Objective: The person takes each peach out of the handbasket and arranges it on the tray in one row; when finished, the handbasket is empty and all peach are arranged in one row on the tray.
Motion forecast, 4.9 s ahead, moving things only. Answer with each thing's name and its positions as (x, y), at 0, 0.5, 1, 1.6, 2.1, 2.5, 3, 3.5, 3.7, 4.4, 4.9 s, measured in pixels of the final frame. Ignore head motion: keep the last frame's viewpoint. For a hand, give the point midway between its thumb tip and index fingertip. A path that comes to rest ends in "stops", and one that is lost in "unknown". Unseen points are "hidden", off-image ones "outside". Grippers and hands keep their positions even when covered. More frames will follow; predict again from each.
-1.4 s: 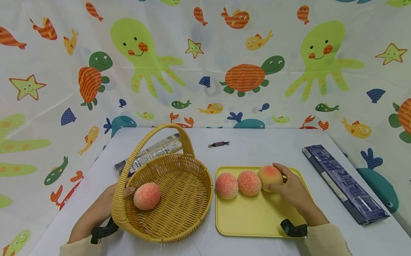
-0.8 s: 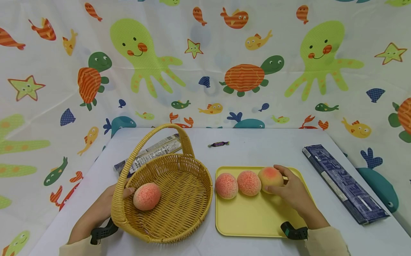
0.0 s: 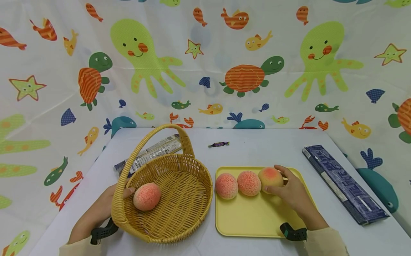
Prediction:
pink speckled peach: (147, 196) (147, 196) (147, 196) (147, 196) (147, 196) (147, 196) (146, 198) (146, 198) (147, 195) (193, 181) (239, 177)
right hand: (266, 177) (267, 176) (262, 169) (208, 164) (163, 173) (144, 185) (136, 195) (135, 200) (136, 197) (182, 179) (231, 173)

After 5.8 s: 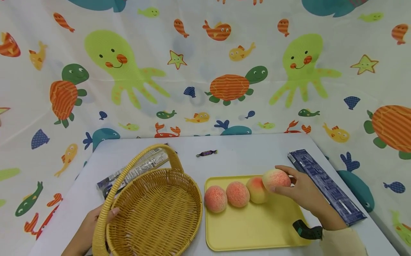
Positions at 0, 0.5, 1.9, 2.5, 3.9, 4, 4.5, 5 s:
pink speckled peach: (276, 181) (282, 181) (281, 187) stops
right hand: (270, 177) (278, 176) (276, 184) stops

